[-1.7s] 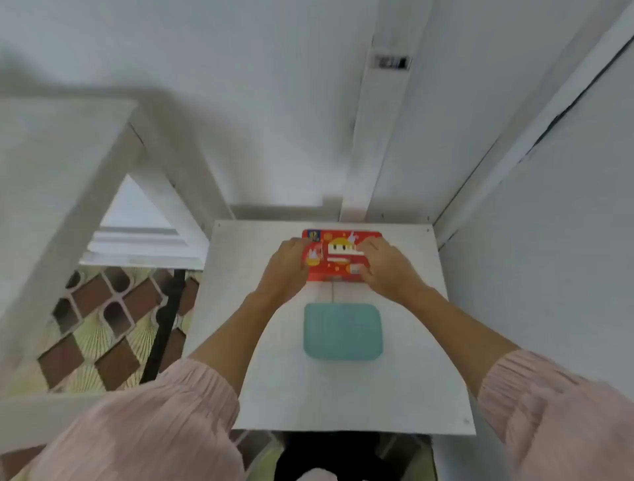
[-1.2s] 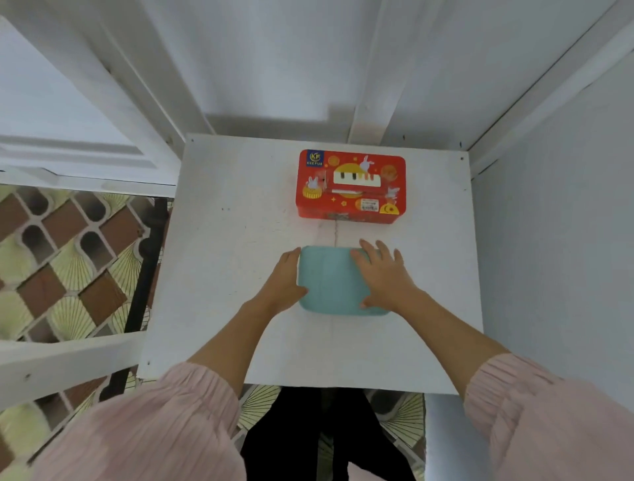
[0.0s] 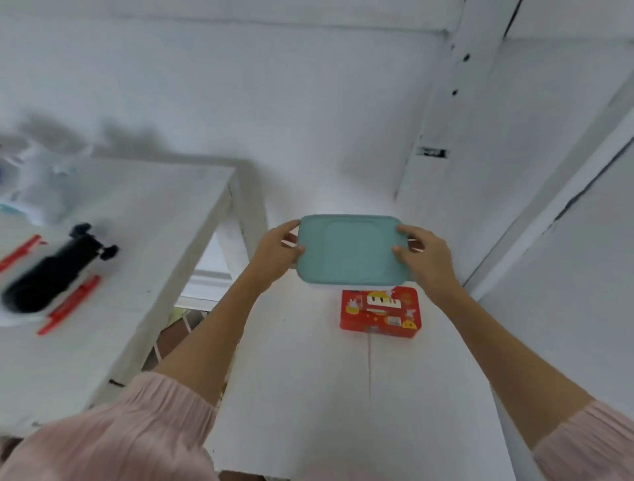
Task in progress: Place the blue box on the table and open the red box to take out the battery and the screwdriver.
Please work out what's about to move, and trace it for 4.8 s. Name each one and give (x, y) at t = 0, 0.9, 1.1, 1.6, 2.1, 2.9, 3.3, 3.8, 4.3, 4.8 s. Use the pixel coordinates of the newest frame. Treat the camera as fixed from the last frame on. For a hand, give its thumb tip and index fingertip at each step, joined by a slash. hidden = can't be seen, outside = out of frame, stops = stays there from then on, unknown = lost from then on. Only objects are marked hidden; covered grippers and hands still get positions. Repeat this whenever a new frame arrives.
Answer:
teal plastic lid: (352, 249) (3, 198) outside outside outside (30, 253) (22, 262) outside outside outside
clear plastic container: (352, 259) (3, 249) outside outside outside (15, 296) (9, 302) outside outside outside
red and white toy helicopter: (50, 283) (50, 283) (50, 283) (50, 283) (50, 283) (48, 297) (46, 292) outside outside outside
white toy airplane: (42, 183) (42, 183) (42, 183) (42, 183) (42, 183) (42, 183) (42, 183) (7, 181) outside outside
left hand: (299, 247)/(302, 220) (7, 178)/(17, 142) outside outside (5, 213)/(28, 189) (57, 226)/(74, 207) (47, 243)/(63, 218) outside/(2, 211) outside (10, 260)/(29, 239)
right hand: (394, 246)/(397, 226) (183, 198)/(179, 173) (81, 184)/(72, 164) (35, 202)/(18, 179) (156, 235)/(168, 213) (161, 250)/(176, 220) (146, 257)/(162, 229) (77, 251)/(96, 222) (53, 247)/(77, 218) (107, 272)/(126, 253)

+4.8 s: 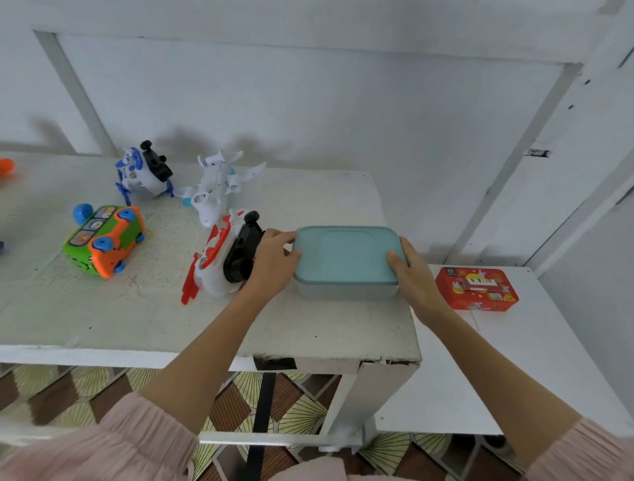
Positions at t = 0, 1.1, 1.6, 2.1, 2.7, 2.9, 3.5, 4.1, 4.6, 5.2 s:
teal plastic lid: (349, 255) (345, 260) (344, 261) (343, 256) (356, 244) (369, 236) (393, 208) (355, 302) (338, 306) (338, 306)
clear plastic container: (347, 286) (345, 290) (345, 290) (346, 288) (336, 273) (340, 270) (349, 265) (346, 232) (345, 243) (335, 240)
left hand: (295, 246)/(296, 230) (298, 252)/(298, 240) (285, 252)/(294, 240) (286, 254)/(292, 237) (285, 255)/(293, 235) (285, 253)/(294, 234) (295, 249)/(299, 232) (305, 228)/(302, 213) (308, 279)/(308, 250) (292, 264)/(293, 242)
right hand: (392, 249)/(388, 236) (337, 271)/(301, 224) (341, 274)/(289, 237) (338, 267)/(302, 216) (317, 184)/(333, 184) (339, 176)/(357, 172) (452, 197)/(442, 171) (392, 283)/(376, 253) (388, 283)/(387, 249) (381, 274)/(376, 256)

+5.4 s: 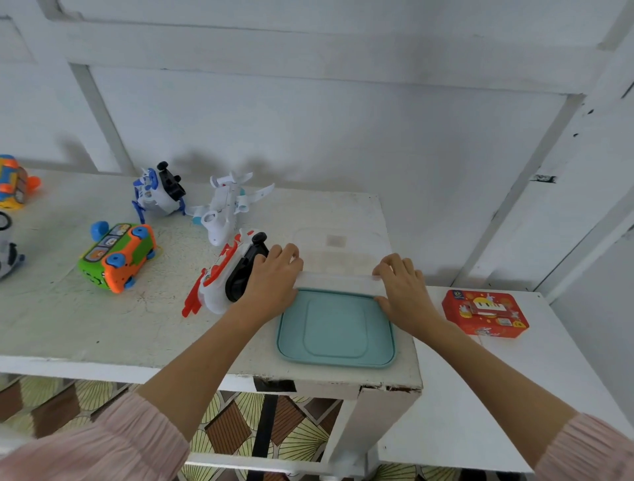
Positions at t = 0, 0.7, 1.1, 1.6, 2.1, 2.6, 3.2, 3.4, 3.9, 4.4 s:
red tin lid: (486, 309) (486, 309) (486, 309) (486, 307) (483, 311) (483, 311) (489, 295) (506, 289) (513, 323) (497, 369)
left hand: (300, 283)/(300, 260) (479, 250)/(479, 227) (492, 282)/(483, 262) (471, 327)/(454, 303) (462, 329)/(446, 314) (459, 330)/(445, 317) (477, 305)/(463, 291) (482, 293)/(474, 285) (467, 301)/(473, 311) (458, 345)/(466, 354)
right hand: (382, 295)/(377, 274) (521, 269)/(523, 250) (555, 287)/(553, 272) (498, 330)/(485, 293) (489, 332)/(469, 293) (490, 331)/(466, 294) (500, 314)/(469, 282) (512, 307)/(477, 281) (544, 312)/(542, 315) (536, 362)/(535, 367)

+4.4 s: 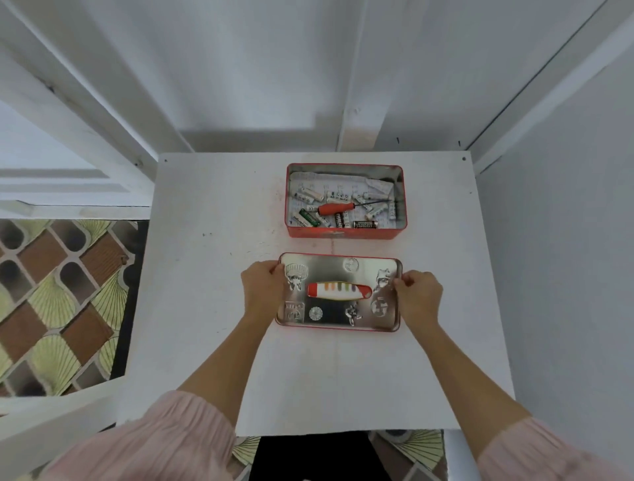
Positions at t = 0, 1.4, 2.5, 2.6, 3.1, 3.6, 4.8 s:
bunch of AA batteries: hidden (325, 219) (316, 196) (310, 197) (341, 207) hidden (296, 192)
bunch of AA batteries: (364, 224) (366, 209) (343, 217) (350, 213) (393, 190) (410, 195) (345, 206)
left hand: (277, 263)/(282, 280) (322, 212)/(333, 208) (314, 193)/(323, 183) (310, 198)/(321, 185) (348, 215)/(359, 206) (379, 221)/(372, 207) (309, 168)/(314, 174)
right hand: (403, 279)/(398, 286) (366, 211)/(369, 207) (341, 215)/(352, 206) (343, 214)/(350, 211) (388, 187)/(385, 173) (402, 180)/(400, 174) (337, 217)/(347, 214)

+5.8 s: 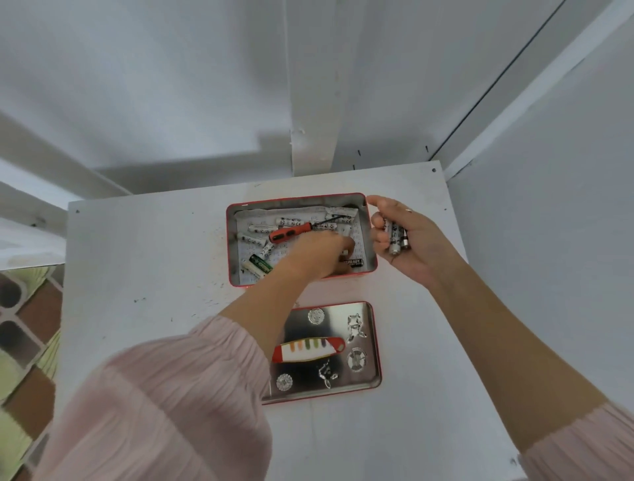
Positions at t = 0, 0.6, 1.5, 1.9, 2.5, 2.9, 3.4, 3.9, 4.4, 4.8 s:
bunch of AA batteries: (345, 253) (237, 243) (257, 255) (294, 249) (279, 238) (269, 230) (242, 241) (315, 230) (318, 239) (233, 221)
bunch of AA batteries: (396, 236) (321, 235) (302, 244) (358, 224) (394, 230) (331, 230) (304, 242) (375, 224) (369, 232) (317, 225)
left hand: (348, 261)/(344, 251) (238, 231)/(258, 210) (258, 234)/(264, 228) (309, 233)/(313, 233) (348, 238)/(340, 233) (276, 224)/(286, 229) (261, 234)/(260, 222) (312, 234)/(325, 222) (327, 236)/(314, 235) (243, 202)/(251, 196)
right hand: (375, 203)/(366, 202) (304, 243)/(299, 241) (297, 245)/(307, 241) (345, 218)/(331, 202) (379, 196)/(374, 196) (306, 238)/(305, 236) (285, 251)/(296, 245) (357, 197)/(353, 197) (350, 205)/(344, 201) (293, 229)/(295, 230)

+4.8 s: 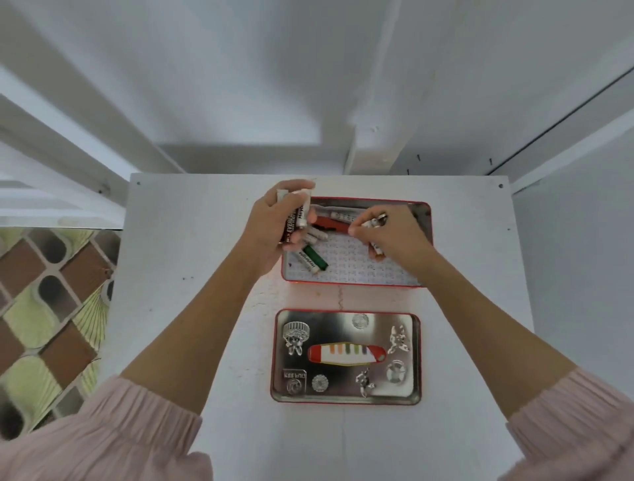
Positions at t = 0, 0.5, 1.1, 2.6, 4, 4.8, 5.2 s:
red-handled screwdriver: (335, 225) (319, 218) (340, 234) stops
bunch of AA batteries: (293, 213) (247, 217) (353, 217) (257, 222) hidden hidden hidden
bunch of AA batteries: (376, 228) (320, 234) (428, 219) (362, 227) hidden hidden hidden
left hand: (306, 195)/(315, 190) (271, 198)/(269, 191) (369, 228)/(368, 223) (266, 203)/(264, 213) unknown
right hand: (350, 229)/(352, 230) (318, 234)/(319, 227) (410, 215)/(401, 189) (352, 226)/(355, 217) unknown

